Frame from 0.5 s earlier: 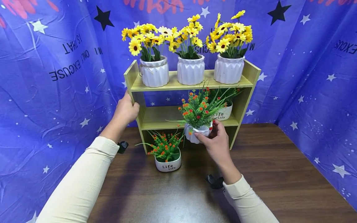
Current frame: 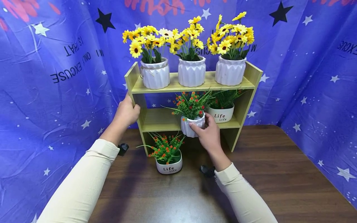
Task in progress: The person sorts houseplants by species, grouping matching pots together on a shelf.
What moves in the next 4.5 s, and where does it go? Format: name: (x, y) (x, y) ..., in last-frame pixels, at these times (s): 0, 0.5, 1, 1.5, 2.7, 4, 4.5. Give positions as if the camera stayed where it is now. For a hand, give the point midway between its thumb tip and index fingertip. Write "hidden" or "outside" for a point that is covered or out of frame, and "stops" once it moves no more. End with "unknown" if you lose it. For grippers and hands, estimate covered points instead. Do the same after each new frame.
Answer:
ribbed white pot with orange flowers: (192, 120) (190, 112) (189, 109) stops
white "Life" pot with orange flowers: (168, 159) (168, 159) (168, 159) (168, 159) (168, 160) (165, 123) (161, 116)
right hand: (196, 118) (193, 110) (196, 107) (192, 136) (174, 158) (173, 121) (168, 113)

